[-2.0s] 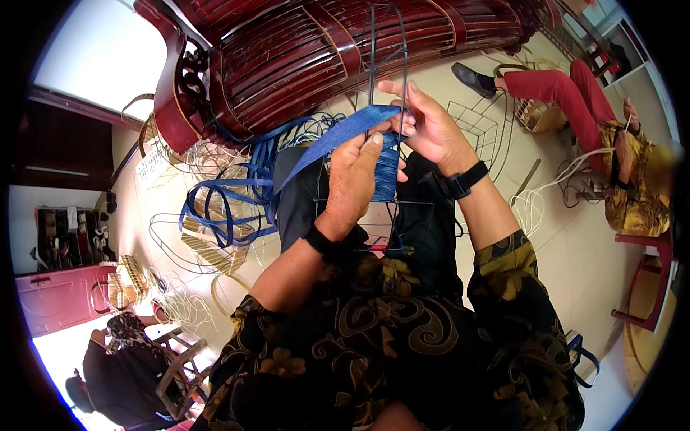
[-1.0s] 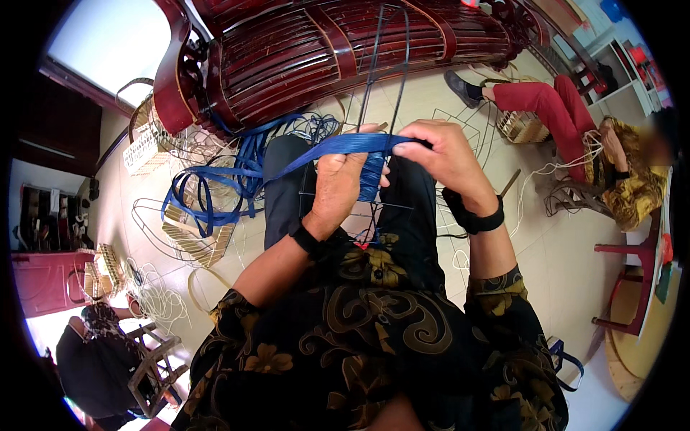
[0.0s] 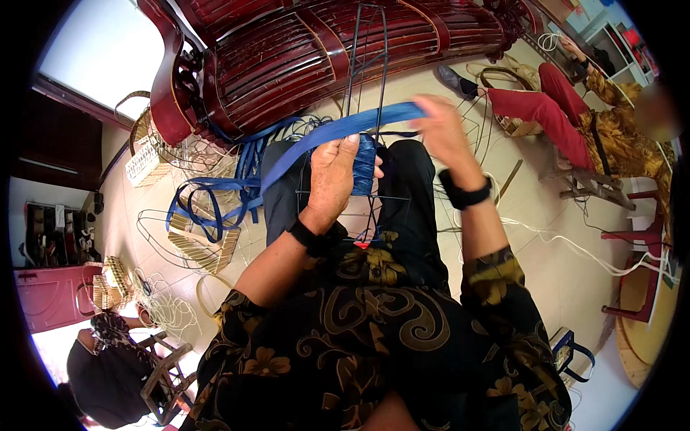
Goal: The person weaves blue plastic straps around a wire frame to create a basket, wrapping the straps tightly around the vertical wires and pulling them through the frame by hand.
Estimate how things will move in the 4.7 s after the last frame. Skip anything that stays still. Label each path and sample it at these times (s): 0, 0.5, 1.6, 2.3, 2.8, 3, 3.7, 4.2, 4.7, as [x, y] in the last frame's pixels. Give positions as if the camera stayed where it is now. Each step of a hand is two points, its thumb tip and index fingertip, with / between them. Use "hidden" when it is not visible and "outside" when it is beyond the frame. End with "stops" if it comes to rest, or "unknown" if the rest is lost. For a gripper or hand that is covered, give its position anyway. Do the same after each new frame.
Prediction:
long blue plastic strap: [361, 121] [396, 121] [356, 130] [381, 134] [380, 129] [368, 100] [387, 121] [363, 127] [389, 127]
left hand: [355, 134]/[368, 134] [360, 128]/[366, 115] [347, 132]/[349, 114] [359, 130]/[358, 108] [353, 123]/[356, 107] [355, 128]/[356, 108] [353, 128]/[357, 109] [356, 124]/[358, 105] [360, 124]/[362, 106]
right hand: [415, 121]/[410, 98] [542, 174]/[547, 155] [397, 131]/[395, 126] [512, 163]/[516, 146] [557, 193]/[558, 189] [590, 259]/[593, 264] [548, 173]/[545, 163] [459, 150]/[462, 125] [578, 225]/[580, 227]

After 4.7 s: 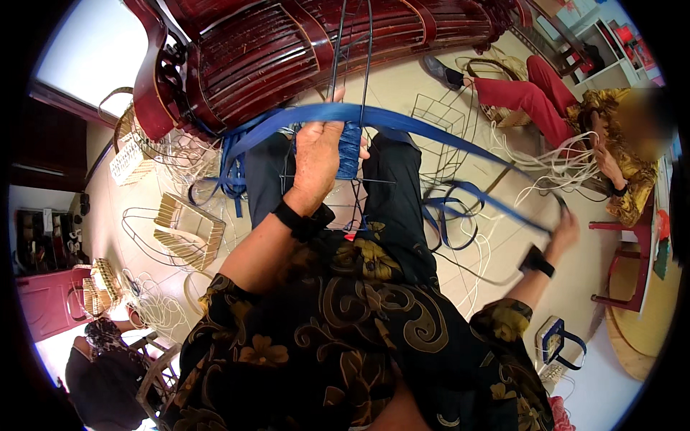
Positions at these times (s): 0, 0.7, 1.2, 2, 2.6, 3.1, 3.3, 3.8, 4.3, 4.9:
long blue plastic strap: [372, 115] [338, 112] [394, 107] [363, 109] [352, 110] [357, 113] [464, 183] [394, 137] [366, 122] [373, 122]
left hand: [342, 112]/[345, 93] [347, 120]/[349, 97] [351, 115]/[352, 93] [348, 118]/[353, 97] [343, 112]/[348, 95] [339, 114]/[343, 95] [341, 115]/[347, 96] [339, 115]/[347, 99] [341, 114]/[346, 102] [338, 111]/[353, 110]
right hand: [565, 213]/[566, 215] [385, 137]/[384, 125] [583, 244]/[586, 252] [475, 149]/[475, 151] [524, 182]/[528, 172] [432, 125]/[432, 120] [526, 181]/[529, 175] [485, 164]/[486, 152] [363, 125]/[360, 127] [375, 123]/[384, 124]

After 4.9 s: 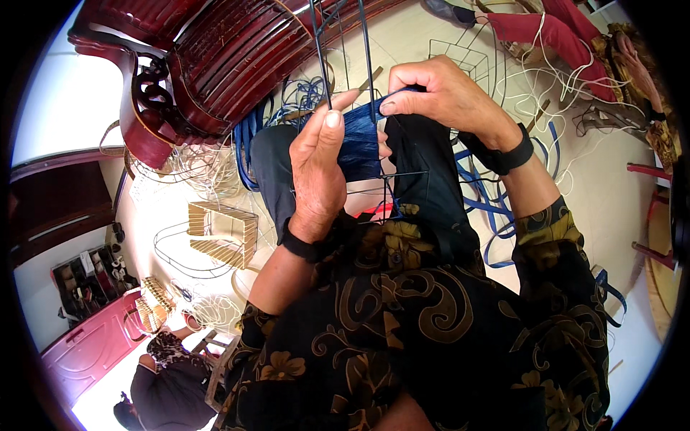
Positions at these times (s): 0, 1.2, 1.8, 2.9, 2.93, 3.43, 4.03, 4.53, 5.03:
black wire basket frame with blue-wrapped handle: [359, 138] [357, 137] [357, 140] [343, 138] [342, 137] [332, 135] [338, 132] [337, 111] [335, 112]
long blue plastic strap: [383, 106] [389, 108] [390, 110] [351, 88] [351, 85] [338, 73] [342, 79] [345, 51] [335, 64]
left hand: [333, 108]/[355, 93] [324, 87]/[387, 107] [336, 102]/[375, 94] [341, 112]/[355, 88] [339, 112]/[354, 87] [326, 97]/[349, 53] [333, 105]/[369, 97] [341, 81]/[348, 80] [315, 83]/[315, 83]
right hand: [386, 108]/[398, 103] [397, 108]/[415, 107] [399, 111]/[416, 111] [350, 77]/[353, 98] [350, 75]/[353, 97] [335, 63]/[328, 51] [331, 83]/[333, 51] [354, 49]/[362, 23] [369, 97]/[377, 85]

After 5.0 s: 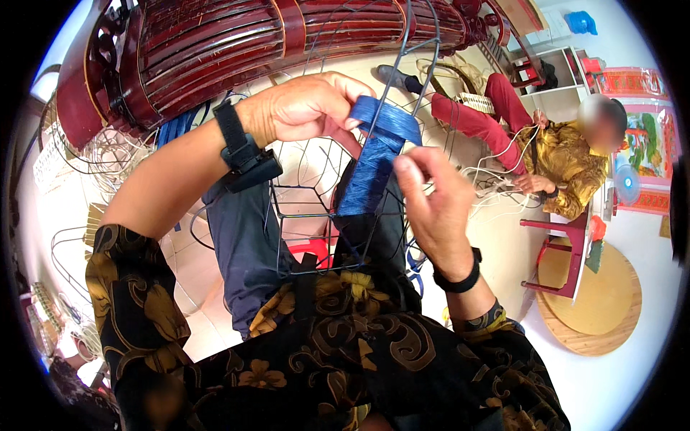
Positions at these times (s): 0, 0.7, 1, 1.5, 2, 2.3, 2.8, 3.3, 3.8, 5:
black wire basket frame with blue-wrapped handle: [374, 164] [378, 206] [360, 225] [347, 210] [351, 207] [363, 213] [356, 219] [331, 204] [331, 203] [323, 201]
long blue plastic strap: [385, 116] [394, 151] [385, 170] [370, 160] [365, 149] [316, 144] [222, 173] [240, 144] [229, 144] [179, 116]
left hand: [356, 125]/[356, 125] [355, 173]/[348, 180] [334, 197]/[340, 202] [319, 189]/[321, 193] [313, 172]/[319, 183] [225, 160]/[228, 188] [41, 229]/[68, 255] [46, 201]/[66, 251] [52, 202]/[70, 239] unknown
right hand: [403, 160]/[412, 152] [401, 174]/[385, 173] [379, 193]/[365, 191] [364, 189]/[354, 192] [399, 157]/[378, 161] [407, 170]/[402, 177] [349, 179]/[358, 141] [346, 187]/[352, 207] [333, 176]/[313, 178] [334, 171]/[310, 166]

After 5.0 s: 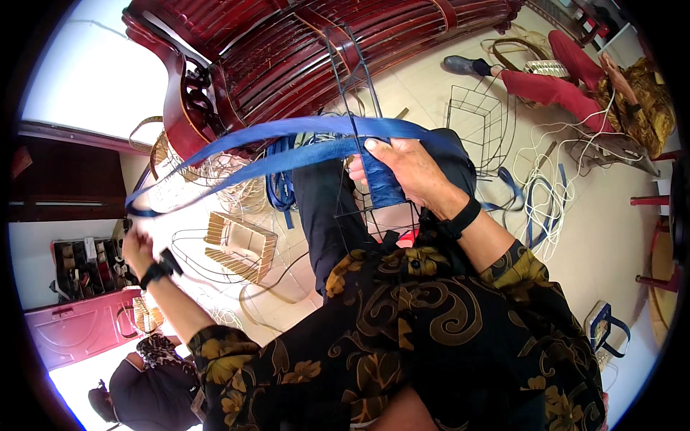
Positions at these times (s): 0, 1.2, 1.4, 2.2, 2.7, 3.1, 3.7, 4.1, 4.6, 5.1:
black wire basket frame with blue-wrapped handle: [379, 168] [390, 166] [391, 166] [388, 166] [395, 165] [386, 167] [396, 166] [383, 170] [395, 166] [389, 166]
long blue plastic strap: [286, 127] [306, 123] [334, 132] [322, 124] [365, 125] [321, 118] [373, 121] [317, 128] [379, 124] [331, 117]
left hand: [144, 201]/[147, 200] [161, 163]/[157, 159] [312, 120]/[320, 94] [148, 140]/[145, 139] [340, 131]/[338, 131] [126, 208]/[123, 212] [353, 127]/[353, 129] [125, 199]/[129, 203] [365, 137]/[368, 122] [140, 179]/[136, 178]

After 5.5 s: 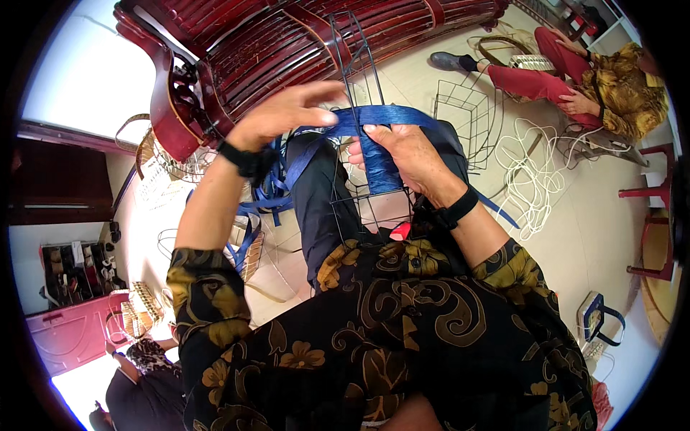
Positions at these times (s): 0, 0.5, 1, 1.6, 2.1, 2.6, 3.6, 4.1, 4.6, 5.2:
black wire basket frame with blue-wrapped handle: [379, 156] [367, 162] [378, 156] [375, 158] [378, 157] [376, 159] [368, 157] [369, 163] [369, 156] [378, 156]
long blue plastic strap: [350, 119] [278, 112] [359, 117] [258, 139] [342, 130] [339, 134] [331, 134] [332, 143] [332, 139] [347, 177]
left hand: [327, 114]/[332, 93] [128, 188]/[127, 188] [340, 101]/[351, 76] [217, 93]/[216, 98] [334, 122]/[362, 132] [321, 117]/[348, 122] [317, 122]/[337, 140] [317, 133]/[340, 147] [328, 131]/[332, 153] [357, 155]/[358, 144]
right hand: [368, 126]/[357, 130] [360, 129]/[350, 141] [368, 126]/[359, 138] [364, 127]/[354, 141] [369, 126]/[356, 138] [364, 150]/[354, 141] [358, 141]/[350, 137] [355, 138]/[353, 147] [373, 139]/[380, 119] [366, 133]/[370, 129]

